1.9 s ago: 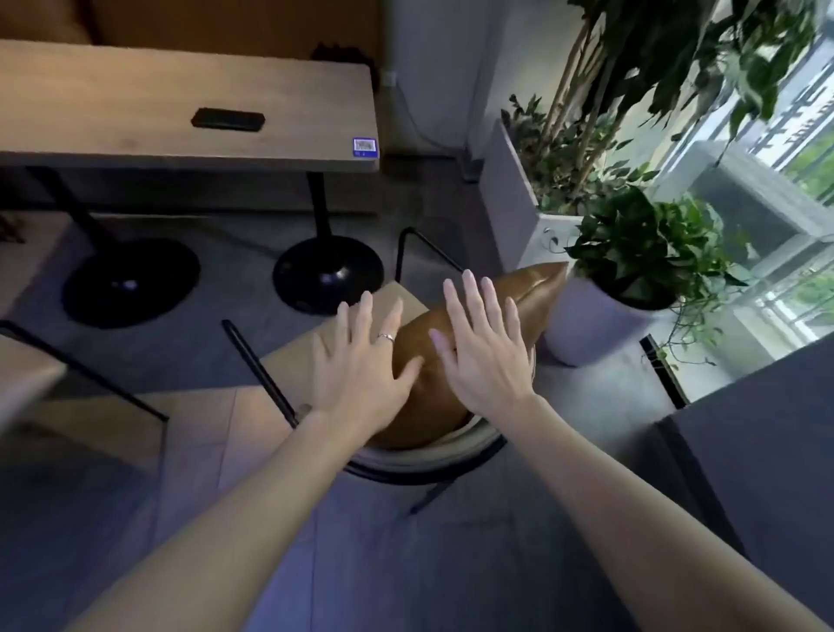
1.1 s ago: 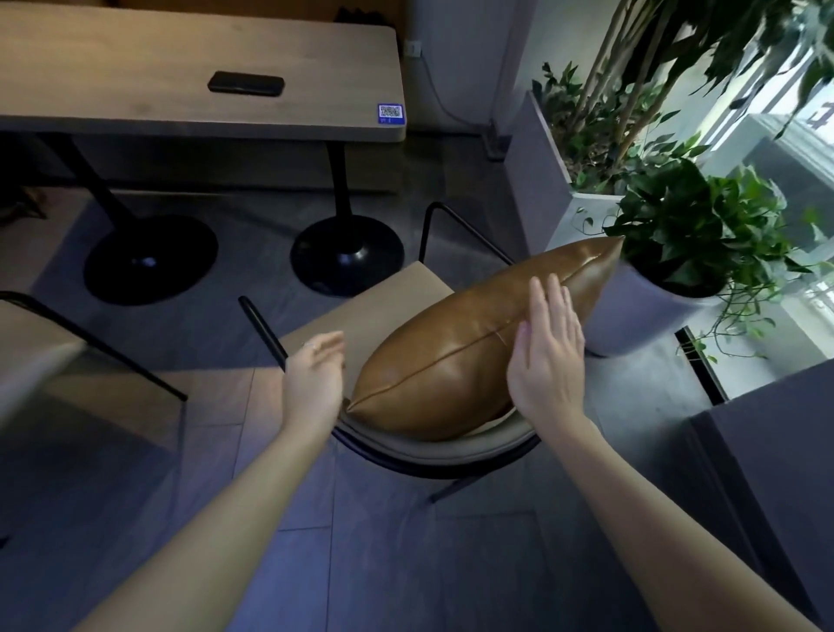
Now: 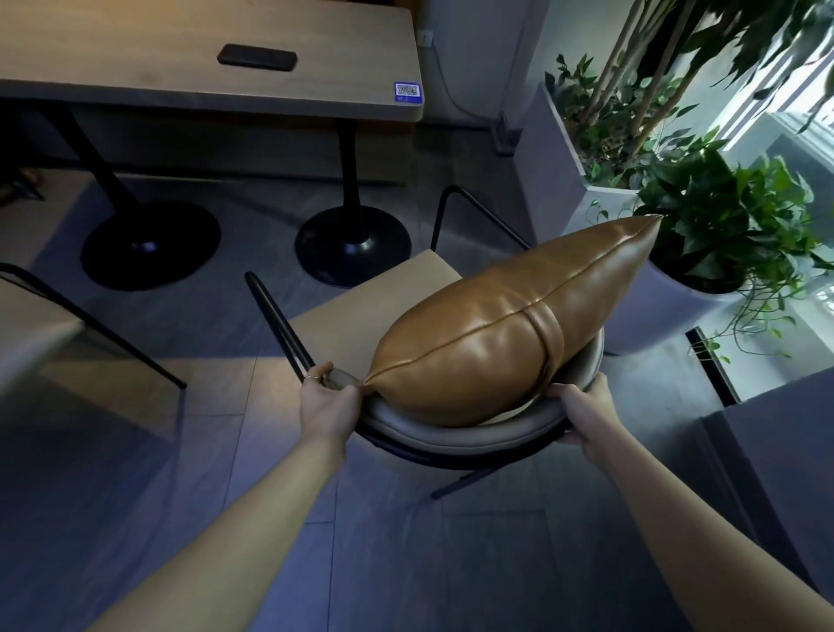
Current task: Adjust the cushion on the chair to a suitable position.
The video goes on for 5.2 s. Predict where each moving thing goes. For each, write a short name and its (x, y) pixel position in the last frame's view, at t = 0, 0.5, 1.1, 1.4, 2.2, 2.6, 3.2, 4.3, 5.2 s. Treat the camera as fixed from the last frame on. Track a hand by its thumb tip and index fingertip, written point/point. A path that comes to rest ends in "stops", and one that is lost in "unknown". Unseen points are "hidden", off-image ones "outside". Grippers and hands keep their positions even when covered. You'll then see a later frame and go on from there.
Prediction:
grey padded chair with black metal frame: (433, 361) (389, 352) (331, 335) (321, 334) (317, 350) (301, 342) (297, 337) (282, 276) (297, 245)
brown leather cushion with strap: (506, 326) (429, 325) (343, 307) (330, 299) (323, 300) (303, 287) (298, 281) (278, 204) (281, 173)
left hand: (363, 381)/(335, 361) (283, 345)/(276, 339) (205, 316)/(210, 310) (208, 311)/(192, 292) (235, 364)/(199, 321) (210, 351)/(190, 308) (203, 339)/(186, 295) (201, 251)/(172, 222) (207, 212)/(180, 209)
right hand: (538, 389)/(568, 380) (472, 390)/(505, 391) (386, 374)/(432, 380) (368, 364)/(424, 376) (393, 368)/(420, 357) (372, 361)/(401, 351) (365, 353)/(398, 345) (337, 275)/(388, 289) (329, 239)/(388, 259)

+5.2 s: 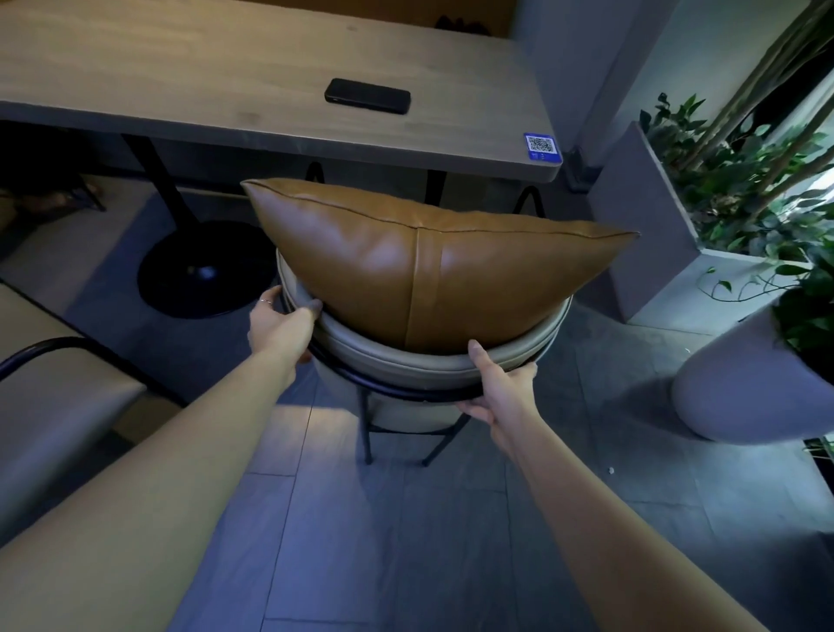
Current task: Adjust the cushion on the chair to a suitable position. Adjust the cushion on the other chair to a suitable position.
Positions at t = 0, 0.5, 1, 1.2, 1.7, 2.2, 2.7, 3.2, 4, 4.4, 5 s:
grey padded chair with black metal frame: (420, 341) (420, 344) (418, 331) (420, 333) (421, 332) (414, 321) (410, 320) (407, 319) (411, 321) (329, 299) (329, 299)
brown leather cushion with strap: (427, 266) (431, 266) (423, 256) (431, 258) (424, 257) (398, 255) (389, 255) (378, 256) (383, 256) (399, 256) (399, 256)
left hand: (319, 296)/(281, 284) (365, 330)/(314, 315) (358, 309)/(316, 296) (363, 310)/(318, 297) (390, 240)/(333, 161) (579, 261)/(541, 199) (573, 245)/(531, 205) (573, 246)/(525, 211) (574, 256)/(533, 200) (520, 240)/(498, 191) unknown
right hand: (465, 342)/(521, 359) (513, 332)/(551, 351) (500, 328)/(522, 337) (505, 328)/(525, 338) (512, 321)/(541, 311) (450, 370)/(452, 350) (436, 356)/(438, 342) (446, 362)/(443, 347) (458, 363)/(464, 340) (485, 316)/(478, 306) unknown

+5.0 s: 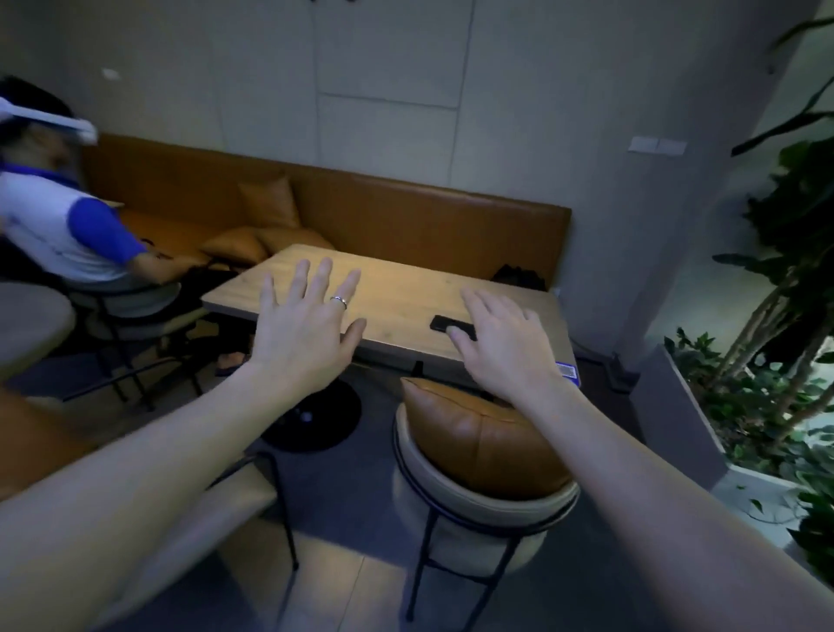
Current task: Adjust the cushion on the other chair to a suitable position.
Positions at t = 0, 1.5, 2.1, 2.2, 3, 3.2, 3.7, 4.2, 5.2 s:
grey padded chair with black metal frame: (176, 534) (176, 534) (176, 534) (176, 534) (176, 534) (176, 534) (205, 534) (212, 544) (244, 518)
tan leather cushion: (33, 443) (33, 443) (33, 443) (33, 443) (33, 443) (33, 443) (40, 472) (60, 479) (141, 445)
left hand: (366, 316)/(354, 265) outside outside outside outside/(8, 399) outside/(2, 394) outside outside (36, 440)/(43, 427)
right hand: (450, 322)/(464, 284) outside outside outside/(1, 262) outside/(26, 439) outside/(26, 449) outside/(42, 508) outside/(28, 562) (97, 498)/(145, 494)

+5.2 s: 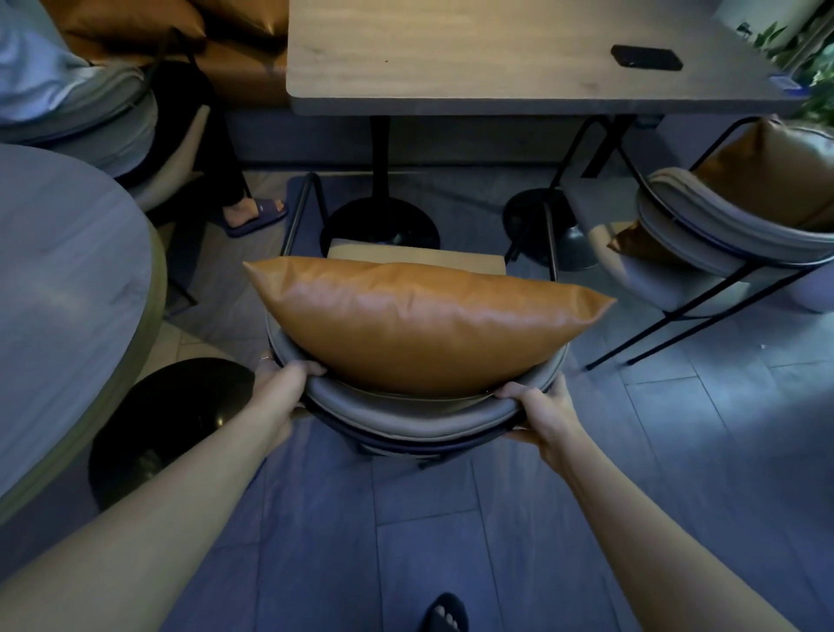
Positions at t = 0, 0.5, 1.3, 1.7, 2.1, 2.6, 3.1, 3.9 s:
grey padded chair with black metal frame: (417, 358) (431, 321) (445, 307) (460, 309) (463, 306) (466, 296) (461, 291) (458, 294)
tan leather cushion: (424, 323) (445, 279) (452, 244) (463, 240) (465, 233) (468, 220) (463, 223) (461, 224)
left hand: (323, 369)/(300, 352) (352, 320)/(325, 308) (351, 277)/(306, 285) (337, 266)/(313, 278) (337, 263)/(333, 274) (346, 248)/(341, 264) stops
right hand: (495, 391)/(524, 364) (510, 327)/(528, 306) (486, 291)/(505, 311) (406, 343)/(388, 314) (404, 325)/(383, 306) (411, 312)/(395, 295) (390, 309)/(391, 288) (392, 307)/(394, 287)

